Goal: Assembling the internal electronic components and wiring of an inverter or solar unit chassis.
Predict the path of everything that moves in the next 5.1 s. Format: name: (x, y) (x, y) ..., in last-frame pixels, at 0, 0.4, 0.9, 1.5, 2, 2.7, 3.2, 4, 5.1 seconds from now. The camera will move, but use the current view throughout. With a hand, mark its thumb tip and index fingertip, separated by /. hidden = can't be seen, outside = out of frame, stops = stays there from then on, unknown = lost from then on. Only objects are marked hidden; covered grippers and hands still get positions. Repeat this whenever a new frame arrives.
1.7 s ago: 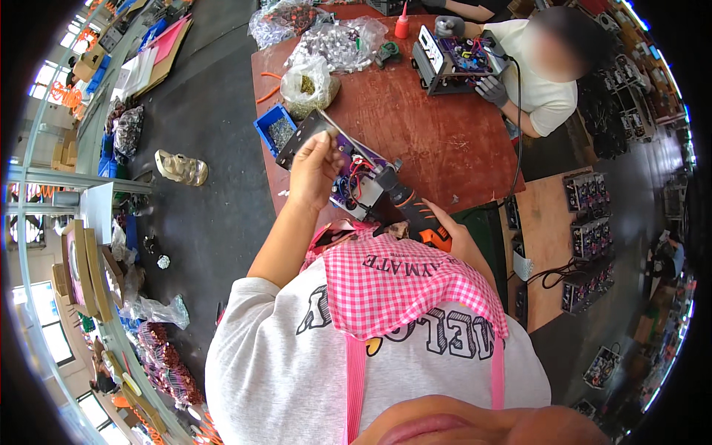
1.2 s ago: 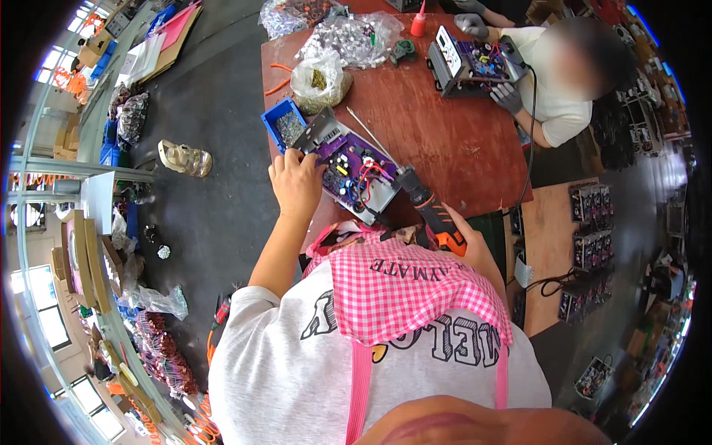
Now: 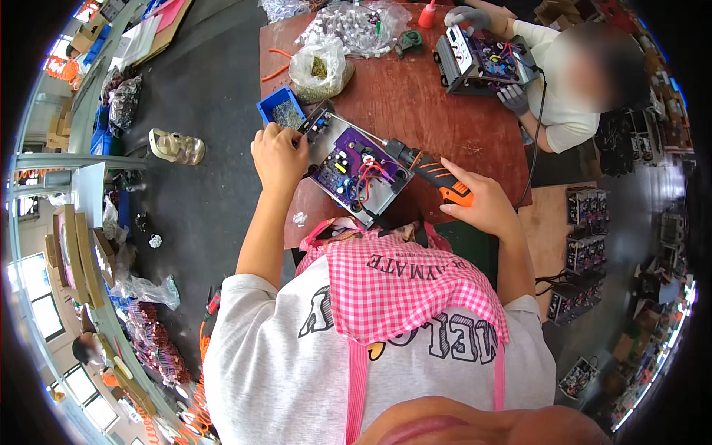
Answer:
orange and black electric screwdriver: (428, 169) (427, 168) (425, 167) (422, 176) (399, 190) (397, 190) (396, 190) (407, 189) (413, 191)
left hand: (301, 138)/(296, 139) (301, 139)/(296, 139) (303, 141)/(298, 141) (301, 140)/(296, 141) (301, 139)/(296, 137) (312, 105)/(310, 108) (312, 103)/(309, 107) (313, 106)/(311, 106) (320, 134)/(317, 124)
right hand: (447, 211)/(446, 159) (445, 209)/(443, 157) (444, 208)/(443, 158) (440, 211)/(434, 173) (419, 222)/(411, 196) (411, 225)/(405, 195) (411, 218)/(405, 194) (442, 194)/(417, 204) (437, 232)/(428, 196)

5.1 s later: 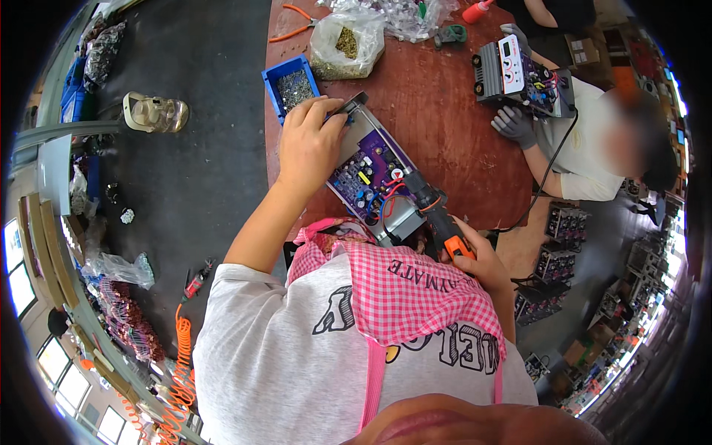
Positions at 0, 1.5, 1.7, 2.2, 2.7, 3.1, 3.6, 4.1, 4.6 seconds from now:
orange and black electric screwdriver: (433, 210) (420, 203) (421, 202) (432, 202) (435, 210) (463, 219) (459, 221) (447, 226) (446, 225)
open inverter chassis with purple circuit board: (367, 168) (357, 162) (358, 162) (358, 164) (359, 168) (363, 165) (401, 149) stops
left hand: (343, 128)/(343, 117) (337, 87)/(333, 81) (339, 87)/(334, 84) (341, 89)/(337, 88) (303, 99)/(315, 103) (306, 157)/(330, 157) (323, 126)/(325, 122) (328, 82)/(324, 85) (326, 81)/(325, 83)
right hand: (453, 262)/(446, 216) (431, 249)/(429, 220) (437, 245)/(429, 220) (448, 244)/(437, 217) (450, 260)/(445, 222) (472, 267)/(469, 229) (466, 268)/(461, 231) (442, 268)/(451, 237) (441, 268)/(448, 235)

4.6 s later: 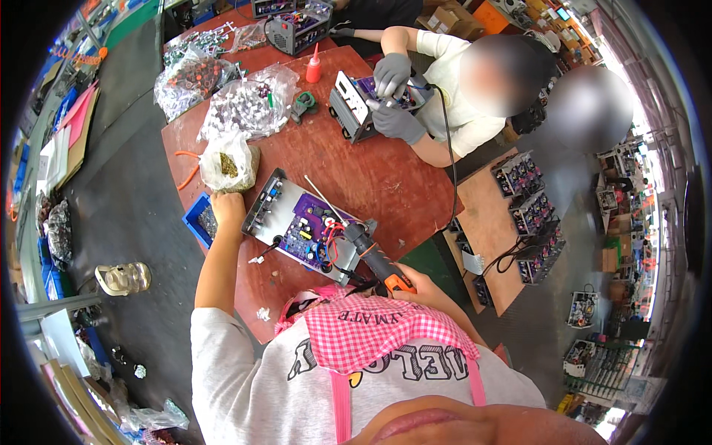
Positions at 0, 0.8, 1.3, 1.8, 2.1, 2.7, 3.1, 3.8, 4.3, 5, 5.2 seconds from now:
orange and black electric screwdriver: (376, 260) (365, 278) (367, 273) (367, 275) (364, 275) (364, 278) (364, 277) (354, 293) (340, 295) (333, 284) (333, 283)
open inverter chassis with purple circuit board: (305, 226) (305, 226) (305, 226) (305, 226) (305, 226) (305, 226) (305, 226) (303, 212) stops
left hand: (236, 200)/(236, 202) (247, 203)/(250, 202) (247, 197)/(258, 200) (247, 200)/(258, 196) (249, 199)/(258, 196) (249, 200)/(256, 200) (251, 201)/(265, 197) (240, 207)/(242, 206) (235, 198)/(235, 205) stops
right hand: (390, 296)/(386, 266) (381, 310)/(371, 270) (386, 308)/(376, 271) (387, 308)/(375, 271) (386, 309)/(374, 274) (383, 308)/(372, 270) (385, 309)/(373, 272) (378, 325)/(363, 294) (359, 325)/(350, 297) (348, 313)/(341, 285) (350, 312)/(342, 283)

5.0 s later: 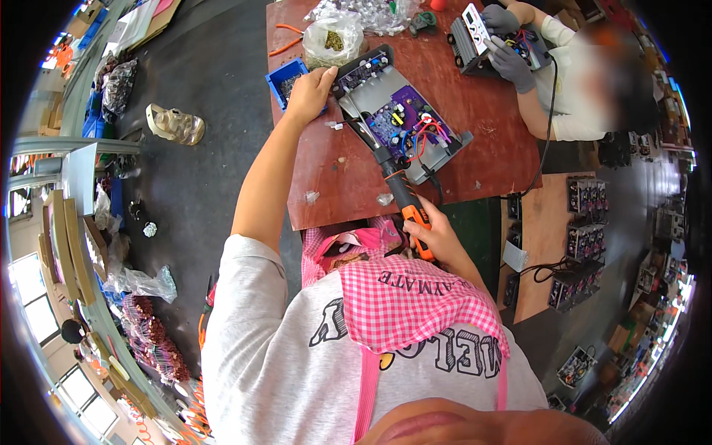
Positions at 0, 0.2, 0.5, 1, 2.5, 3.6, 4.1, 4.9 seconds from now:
orange and black electric screwdriver: (400, 190) (401, 190) (401, 189) (402, 191) (420, 201) (424, 203) (408, 189) (408, 188)
left hand: (332, 69)/(333, 79) (333, 69)/(332, 80) (334, 72)/(332, 84) (336, 73)/(331, 83) (353, 93)/(358, 82) (351, 90)/(352, 91) (338, 75)/(338, 84) (333, 74)/(336, 85)
right hand: (405, 225)/(407, 196) (407, 226)/(409, 196) (407, 226)/(409, 195) (410, 226)/(409, 197) (426, 234)/(424, 210) (434, 234)/(427, 213) (426, 220)/(413, 209) (426, 214)/(411, 209)

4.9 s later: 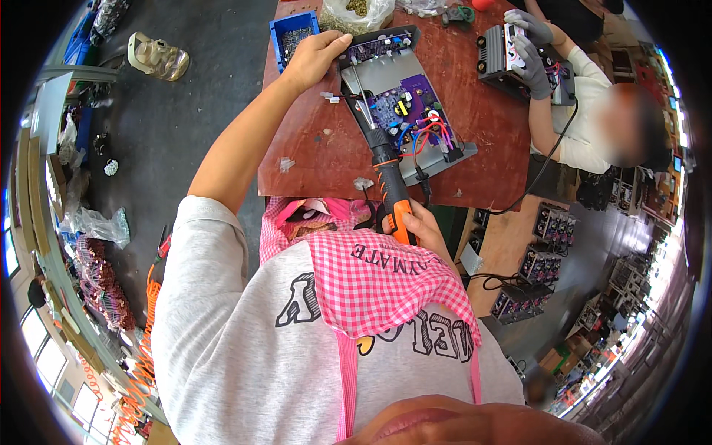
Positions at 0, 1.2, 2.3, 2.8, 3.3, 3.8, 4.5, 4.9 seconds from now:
orange and black electric screwdriver: (392, 180) (391, 185) (468, 222) (492, 187) (496, 148) (504, 143) (508, 151) (473, 209)
open inverter chassis with purple circuit board: (400, 105) (397, 103) (416, 93) (425, 101) (431, 110) (437, 117) stops
left hand: (346, 37)/(344, 49) (350, 45)/(348, 55) (410, 154)/(414, 152) (350, 89)/(359, 71) (356, 126)/(355, 93) (386, 74)/(390, 43) (374, 41)/(379, 29) (297, 43)/(290, 40)
right hand: (404, 214)/(388, 202) (402, 222)/(390, 205) (462, 267)/(462, 230) (474, 226)/(492, 193) (469, 174)/(508, 150) (478, 167)/(513, 145) (478, 174)/(508, 155) (452, 235)/(475, 211)

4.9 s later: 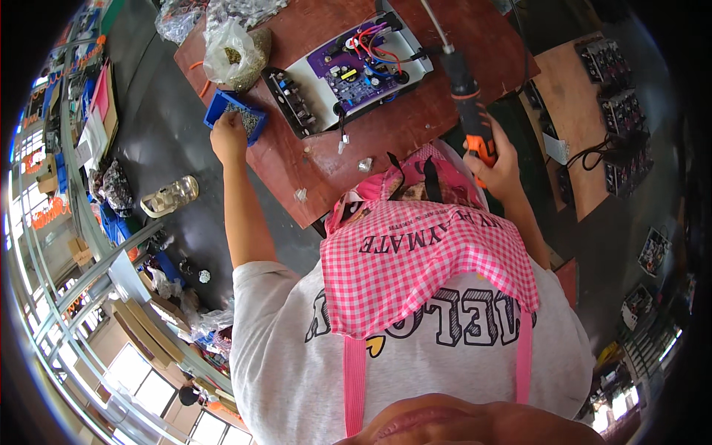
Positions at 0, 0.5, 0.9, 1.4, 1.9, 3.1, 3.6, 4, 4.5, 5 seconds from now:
orange and black electric screwdriver: (471, 113) (448, 132) (449, 129) (441, 122) (431, 136) (433, 195) (429, 213) (425, 215) (424, 216) (419, 210)
left hand: (236, 112)/(232, 114) (309, 120)/(289, 80) (285, 103)/(260, 78) (286, 99)/(259, 78) (244, 119)/(243, 117) (299, 150)/(318, 156) (309, 147)/(321, 141) (309, 145)/(323, 147) (314, 141)/(325, 144) (301, 127)/(298, 115)
right hand: (464, 157)/(478, 113) (445, 175)/(457, 128) (447, 174)/(459, 128) (441, 165)/(450, 121) (434, 180)/(442, 130) (450, 236)/(449, 186) (442, 251)/(444, 204) (437, 255)/(441, 208) (434, 253)/(440, 206) (428, 247)/(434, 203)

